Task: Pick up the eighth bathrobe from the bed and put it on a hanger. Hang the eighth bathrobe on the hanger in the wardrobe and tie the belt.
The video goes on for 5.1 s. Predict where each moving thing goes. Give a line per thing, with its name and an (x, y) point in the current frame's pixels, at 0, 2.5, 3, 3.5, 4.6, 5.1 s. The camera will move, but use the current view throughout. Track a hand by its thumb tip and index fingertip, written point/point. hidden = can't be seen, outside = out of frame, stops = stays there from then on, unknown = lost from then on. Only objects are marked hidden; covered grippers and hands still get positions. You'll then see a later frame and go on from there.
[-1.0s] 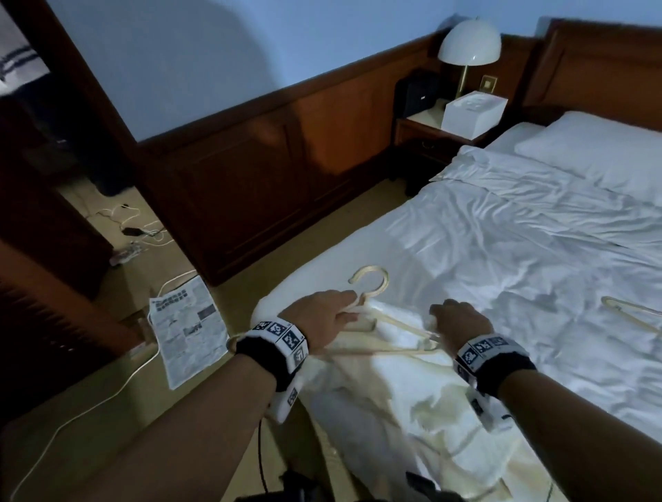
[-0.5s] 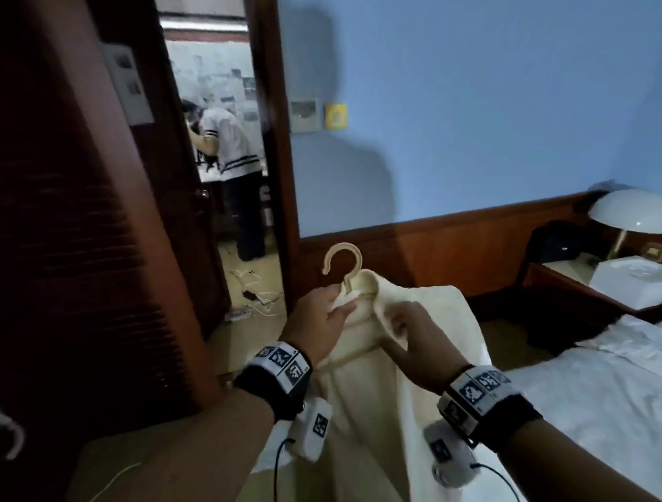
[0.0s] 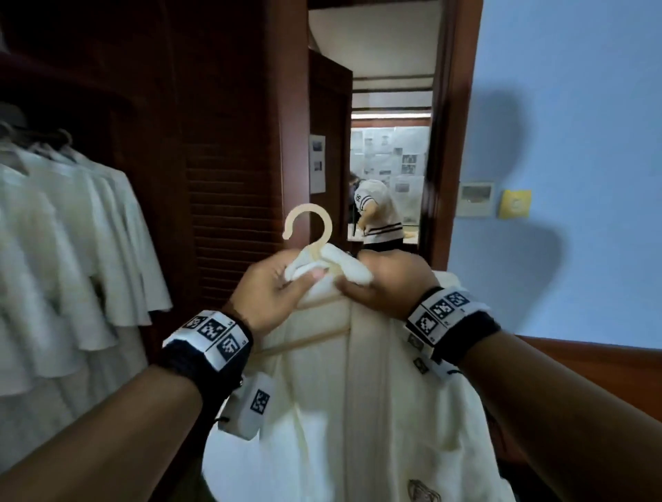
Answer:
cream-white bathrobe with belt: (357, 404) outside outside outside outside outside
cream plastic hanger: (316, 271) outside outside outside outside outside
left hand: (317, 269)/(320, 264) outside outside outside outside outside
right hand: (332, 281)/(361, 277) outside unknown

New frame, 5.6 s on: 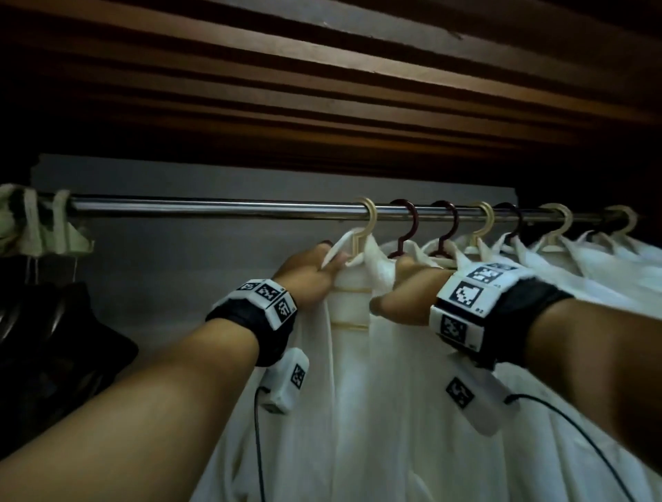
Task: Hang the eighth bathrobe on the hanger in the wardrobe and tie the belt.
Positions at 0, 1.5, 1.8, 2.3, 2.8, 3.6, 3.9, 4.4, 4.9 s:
cream-white bathrobe with belt: (357, 419) outside outside outside outside outside outside outside outside
left hand: (347, 253)/(338, 268) outside outside outside outside outside outside outside outside
right hand: (374, 300)/(377, 234) outside outside outside outside outside outside outside outside

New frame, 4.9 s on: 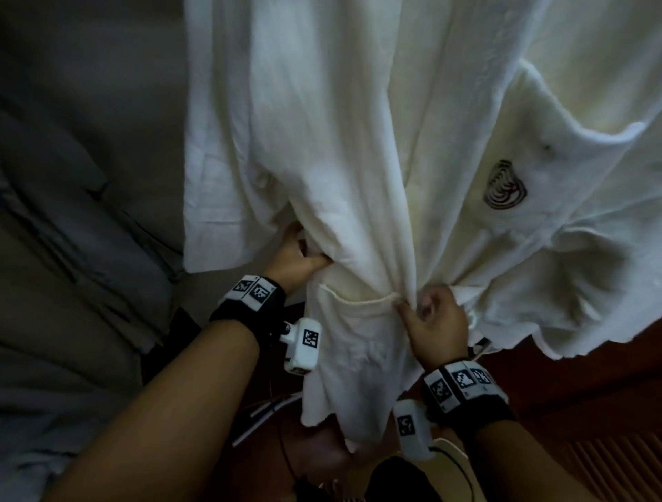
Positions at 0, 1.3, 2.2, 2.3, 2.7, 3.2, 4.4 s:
cream-white bathrobe with belt: (409, 176) (365, 174) (514, 378) (522, 423) outside hidden (461, 432)
left hand: (343, 255)/(311, 223) (154, 269)/(151, 274) outside outside outside outside outside
right hand: (402, 301)/(421, 313) (442, 281)/(436, 286) outside outside outside outside outside

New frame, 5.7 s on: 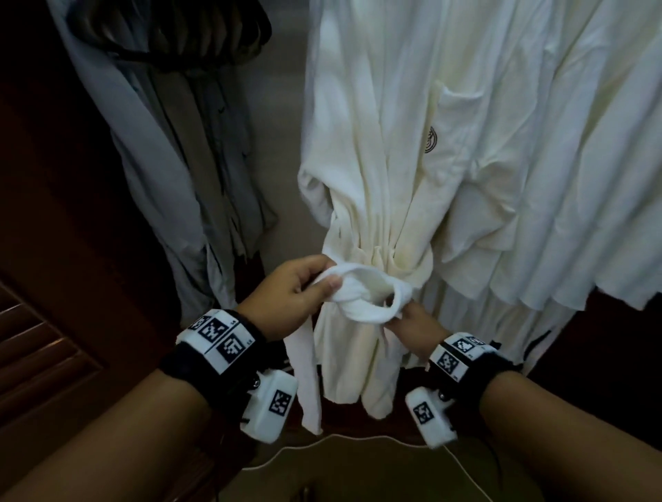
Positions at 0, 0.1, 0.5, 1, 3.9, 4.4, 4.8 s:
cream-white bathrobe with belt: (383, 181) (385, 172) (390, 157) (404, 161) outside outside (423, 13)
white bathrobe: (528, 186) (528, 186) (528, 186) (528, 186) outside (473, 30) (473, 30)
white bathrobe: hidden hidden hidden hidden hidden outside (512, 58)
left hand: (338, 276)/(339, 285) (346, 259)/(347, 269) (344, 198)/(344, 202) (295, 192)/(287, 182) outside outside unknown
right hand: (376, 311)/(376, 294) (391, 271)/(384, 254) (412, 195)/(413, 218) (502, 241)/(505, 260) outside outside outside

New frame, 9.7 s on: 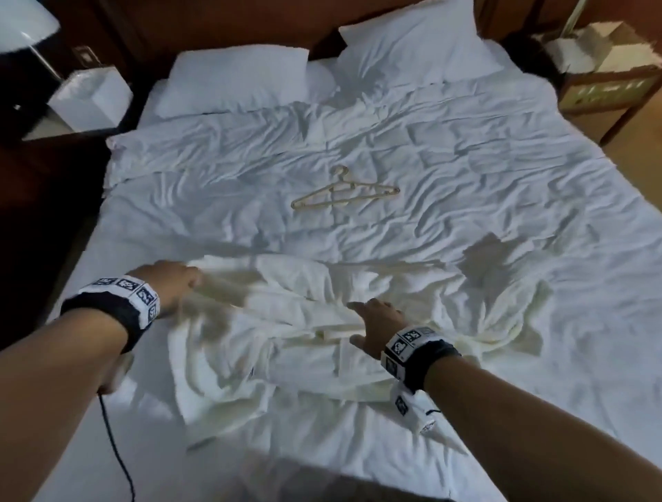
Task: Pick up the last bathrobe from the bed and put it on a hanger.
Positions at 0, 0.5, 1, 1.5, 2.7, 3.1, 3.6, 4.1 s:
cream-white bathrobe with logo: (331, 326) (362, 352) (362, 352) (347, 356) (416, 288) (552, 358) (512, 342) (530, 339)
cream plastic hanger: (343, 193) (343, 193) (343, 193) (347, 234) (508, 138) outside (604, 348) outside
left hand: (177, 296)/(197, 289) (271, 298)/(269, 283) (255, 297)/(253, 288) (255, 349)/(254, 331) (285, 199)/(278, 199) (505, 298)/(488, 266) (455, 349)/(442, 326) (485, 295)/(475, 286)
right hand: (350, 335)/(349, 301) (346, 256)/(347, 244) (340, 212)/(338, 195) (335, 234)/(325, 230) (553, 179)/(576, 215) outside (651, 373)/(642, 382) outside

